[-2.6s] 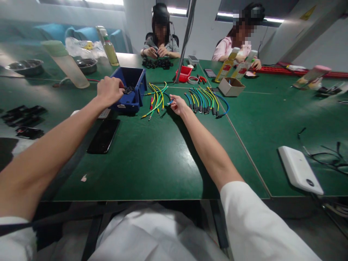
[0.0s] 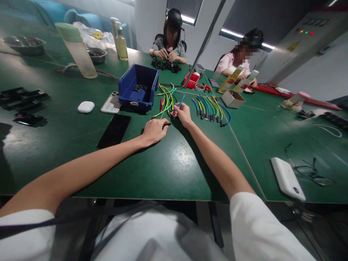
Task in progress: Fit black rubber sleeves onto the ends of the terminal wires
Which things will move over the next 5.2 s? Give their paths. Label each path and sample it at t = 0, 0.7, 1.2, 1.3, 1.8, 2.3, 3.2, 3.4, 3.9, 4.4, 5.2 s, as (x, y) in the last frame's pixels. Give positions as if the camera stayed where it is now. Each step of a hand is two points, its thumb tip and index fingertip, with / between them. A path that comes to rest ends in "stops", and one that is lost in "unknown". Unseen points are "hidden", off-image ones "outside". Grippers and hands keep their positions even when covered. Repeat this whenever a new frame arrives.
blue terminal wire: (183, 96) (191, 97) (196, 107) (196, 108) (200, 111) (203, 111) (206, 106) (207, 106) (208, 106) (210, 105) (206, 109)
right hand: (173, 105)/(176, 106) (178, 109)/(181, 109) (179, 118)/(183, 119) (180, 118)/(183, 120) (181, 120)/(185, 121) stops

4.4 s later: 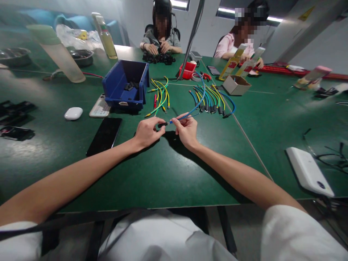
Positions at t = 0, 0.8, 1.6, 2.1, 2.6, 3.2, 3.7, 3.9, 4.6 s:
blue terminal wire: (204, 96) (200, 101) (195, 105) (197, 103) (198, 102) (197, 101) (197, 98) (195, 100) (193, 104)

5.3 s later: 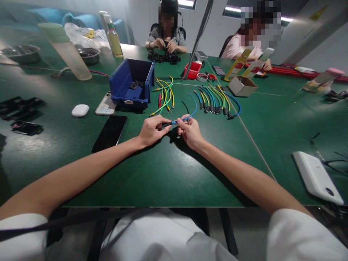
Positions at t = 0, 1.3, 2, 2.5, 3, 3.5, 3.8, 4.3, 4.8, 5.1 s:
blue terminal wire: (196, 108) (206, 101) stops

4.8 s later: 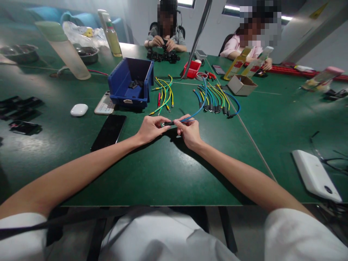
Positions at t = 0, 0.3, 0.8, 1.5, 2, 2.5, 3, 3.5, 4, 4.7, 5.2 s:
blue terminal wire: (206, 98) (207, 97) (209, 97) (205, 93) (195, 93) (183, 94) (181, 86) (189, 79) (211, 102) (209, 105) (215, 97)
left hand: (171, 127)/(171, 123) (171, 127)/(170, 123) (169, 127)/(172, 122) (172, 129)/(171, 126) (174, 128)/(171, 128) (175, 128)/(172, 129) (174, 126)/(170, 126) (167, 129)/(164, 130) (170, 131)/(167, 131) (172, 126)/(171, 131) (177, 126)/(174, 130)
right hand: (174, 120)/(180, 122) (174, 120)/(179, 122) (175, 119)/(181, 121) (174, 121)/(179, 112) (173, 121)/(179, 108) (173, 119)/(171, 108) (172, 120)/(169, 111) (170, 121)/(169, 114) (170, 123)/(170, 115) (172, 122)/(172, 112) (172, 120)/(172, 112)

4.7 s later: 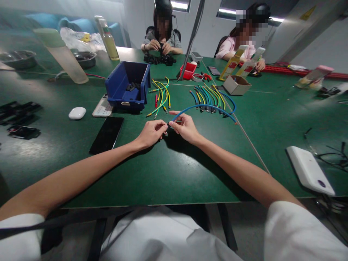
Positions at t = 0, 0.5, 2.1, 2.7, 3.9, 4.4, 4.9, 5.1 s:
blue terminal wire: (204, 105) (209, 97) (218, 78) (236, 86) hidden (251, 98) (247, 101) (242, 100)
black rubber sleeve: (167, 127) (169, 127) (215, 99) (226, 105) hidden (248, 110) (243, 113) (234, 113)
right hand: (168, 123)/(168, 113) (169, 121)/(169, 113) (211, 98)/(211, 93) (225, 101)/(228, 99) unknown

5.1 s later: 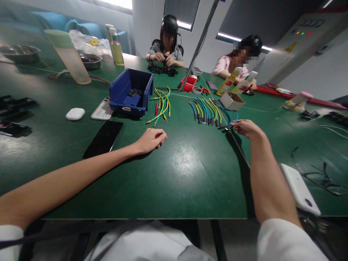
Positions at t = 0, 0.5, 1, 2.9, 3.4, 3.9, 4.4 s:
blue terminal wire: (238, 116) (231, 117) (228, 116) (230, 116) (231, 117) (223, 109) (223, 109)
black rubber sleeve: (229, 127) (223, 128) (222, 126) (225, 128) (227, 129) (230, 130) (235, 131)
left hand: (167, 136)/(166, 141) (167, 136)/(166, 141) (168, 136)/(167, 141) (167, 136)/(166, 141) (167, 135)/(166, 140) (157, 125)/(159, 122) (152, 122)/(153, 121)
right hand: (231, 126)/(232, 124) (225, 126)/(228, 121) (225, 125)/(226, 126) (227, 126)/(230, 124) (229, 124)/(233, 123) (217, 114)/(217, 113) (184, 122)/(184, 122)

